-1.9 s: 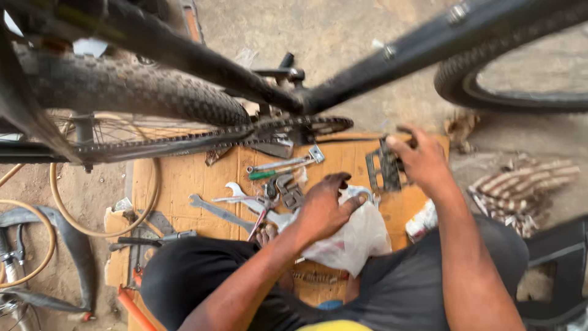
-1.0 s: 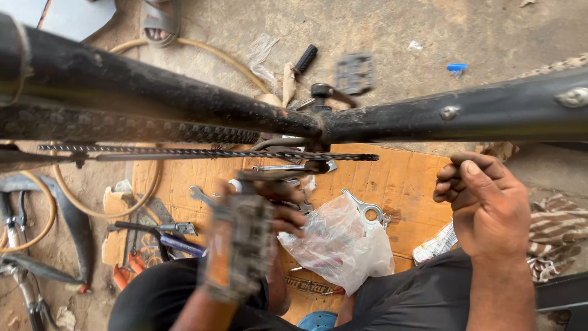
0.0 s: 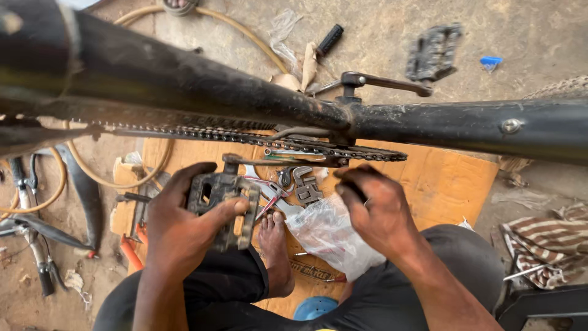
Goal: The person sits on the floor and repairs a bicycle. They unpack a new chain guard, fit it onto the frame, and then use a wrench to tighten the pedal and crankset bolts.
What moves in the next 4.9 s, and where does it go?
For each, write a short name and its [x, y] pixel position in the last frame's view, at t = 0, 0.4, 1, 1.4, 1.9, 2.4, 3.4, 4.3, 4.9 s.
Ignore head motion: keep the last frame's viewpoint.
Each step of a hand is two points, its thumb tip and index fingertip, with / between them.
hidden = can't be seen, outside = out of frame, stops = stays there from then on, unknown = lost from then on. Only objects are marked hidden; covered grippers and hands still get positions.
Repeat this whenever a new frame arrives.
black bicycle pedal and crank: [223, 210] [226, 193] [236, 185] [242, 176] [238, 178] [235, 181] [232, 180] [226, 184] [213, 181]
left hand: [247, 207]/[215, 172] [236, 184]/[204, 157] [218, 171]/[211, 147] [225, 173]/[206, 141] [223, 173]/[205, 144] [221, 172]/[203, 145] [216, 172]/[199, 147] [219, 175]/[202, 147] [240, 170]/[210, 145]
right hand: [342, 190]/[341, 174] [316, 187]/[316, 148] [293, 184]/[287, 151] [291, 181]/[285, 147] [290, 186]/[288, 145] [284, 192]/[273, 159] [287, 187]/[282, 150] [287, 192]/[277, 159] [360, 201]/[335, 171]

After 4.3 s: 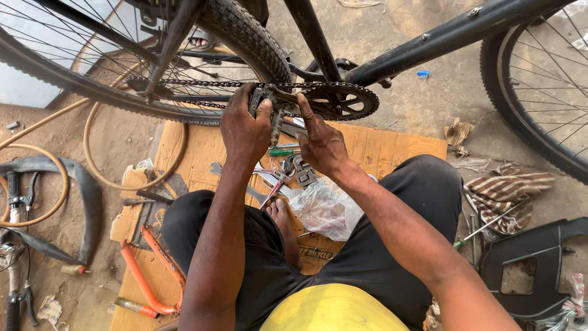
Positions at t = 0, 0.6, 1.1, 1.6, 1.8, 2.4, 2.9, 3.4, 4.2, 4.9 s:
black bicycle pedal and crank: [268, 112] [257, 111] [269, 119] [258, 118] [259, 123] [263, 126] [271, 121] [258, 125] [262, 120] [260, 126]
white plastic bag: [326, 208] [326, 208] [326, 208] [349, 204] [347, 216] [502, 152] [472, 147] stops
small steel combination wrench: hidden hidden hidden [395, 198] [395, 198] [395, 198] [381, 180] [367, 161] [332, 120] [342, 130]
left hand: [266, 101]/[254, 85] [275, 109]/[256, 87] [364, 118]/[358, 113] [369, 124]/[361, 112] [367, 124]/[362, 111] [366, 117]/[361, 106] [358, 117]/[355, 110] [337, 116]/[344, 108] [326, 110]/[325, 103] [325, 110]/[323, 99]
right hand: [303, 137]/[304, 95] [367, 96]/[347, 92] [373, 191]/[387, 155] [358, 192]/[355, 187] [343, 214]/[341, 212] [390, 185]/[396, 177] [377, 196]/[381, 188] [363, 169]/[359, 157] [332, 120]/[325, 118] [345, 127]/[338, 135]

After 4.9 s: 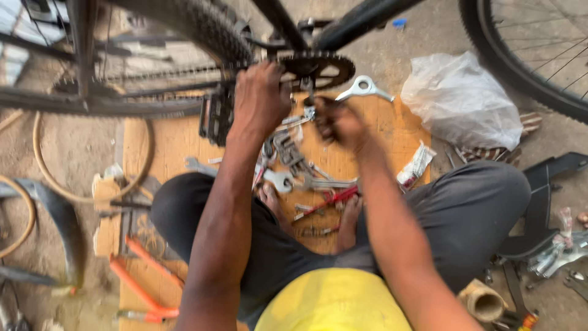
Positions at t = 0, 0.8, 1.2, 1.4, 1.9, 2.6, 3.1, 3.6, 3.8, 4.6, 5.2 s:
small steel combination wrench: [311, 99] [299, 95] [327, 80] [323, 78] [296, 90] [296, 93] [296, 95] [322, 101] [331, 102] [327, 71] [298, 96]
left hand: [287, 81]/[282, 68] [294, 81]/[288, 83] [287, 79]/[290, 78] [285, 78]/[292, 74] [289, 78]/[284, 78] [287, 81]/[288, 76] [283, 84]/[283, 80] [281, 82]/[288, 77] [281, 87]/[291, 74] [288, 82]/[289, 79] [283, 84]/[285, 80]
right hand: [313, 96]/[307, 106] [293, 104]/[287, 104] [313, 87]/[310, 91] [319, 77]/[320, 80] [286, 91]/[284, 90] [345, 90]/[346, 96] [289, 97]/[288, 99] [335, 82]/[339, 95] [329, 103]/[323, 100] [336, 77]/[334, 83] [292, 99]/[289, 103]

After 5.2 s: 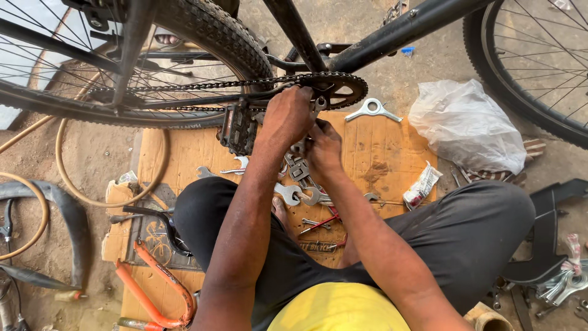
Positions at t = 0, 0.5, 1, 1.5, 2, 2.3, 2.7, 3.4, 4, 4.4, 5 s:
small steel combination wrench: [315, 116] [326, 112] [351, 123] [335, 118] [319, 111] [318, 108] [339, 112] [313, 134] [340, 106] [314, 134] [343, 109]
left hand: [303, 104]/[304, 100] [321, 104]/[321, 95] [317, 104]/[319, 96] [305, 105]/[313, 93] [310, 99]/[313, 90] [311, 99]/[316, 91] [309, 99]/[315, 93] [315, 105]/[313, 99] [306, 105]/[314, 99] [305, 110]/[310, 99] [303, 108]/[310, 104]
right hand: [309, 119]/[306, 121] [323, 112]/[316, 111] [355, 124]/[347, 126] [300, 121]/[299, 125] [306, 114]/[303, 117] [307, 111]/[304, 103] [340, 122]/[332, 110] [316, 125]/[311, 125] [350, 107]/[354, 111] [316, 131]/[313, 127] [349, 102]/[345, 110]

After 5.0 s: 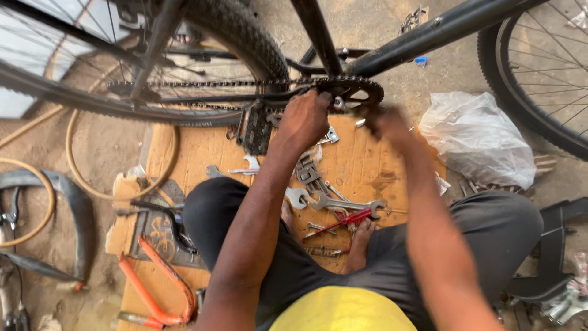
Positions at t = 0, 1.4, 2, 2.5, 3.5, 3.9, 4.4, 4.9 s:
small steel combination wrench: [354, 109] [323, 137] hidden hidden [326, 138] [327, 130] [328, 120] [329, 111]
right hand: [360, 102]/[355, 110] [335, 130]/[331, 132] [289, 145]/[295, 124] [312, 145]/[318, 138] [326, 135]/[319, 135] [314, 118]/[310, 116] [377, 119]/[374, 124] [318, 113]/[314, 119]

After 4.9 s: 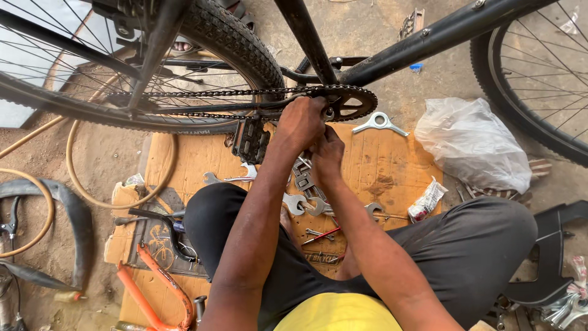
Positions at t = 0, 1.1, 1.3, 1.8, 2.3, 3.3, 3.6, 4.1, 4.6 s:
small steel combination wrench: [327, 123] [365, 137] [365, 136] [361, 134] [360, 136] [324, 123] [323, 117] [352, 111] [363, 139]
left hand: [317, 115]/[319, 111] [332, 107]/[329, 104] [332, 106]/[330, 107] [337, 101]/[324, 96] [332, 102]/[326, 104] [319, 110]/[318, 105] [316, 114]/[315, 111] [316, 113]/[317, 118] [325, 103]/[316, 118]
right hand: [316, 126]/[313, 131] [367, 136]/[361, 137] [368, 137]/[362, 138] [363, 138]/[358, 140] [364, 136]/[359, 137] [318, 135]/[317, 132] [303, 131]/[301, 123] [362, 116]/[361, 115] [367, 139]/[363, 143]

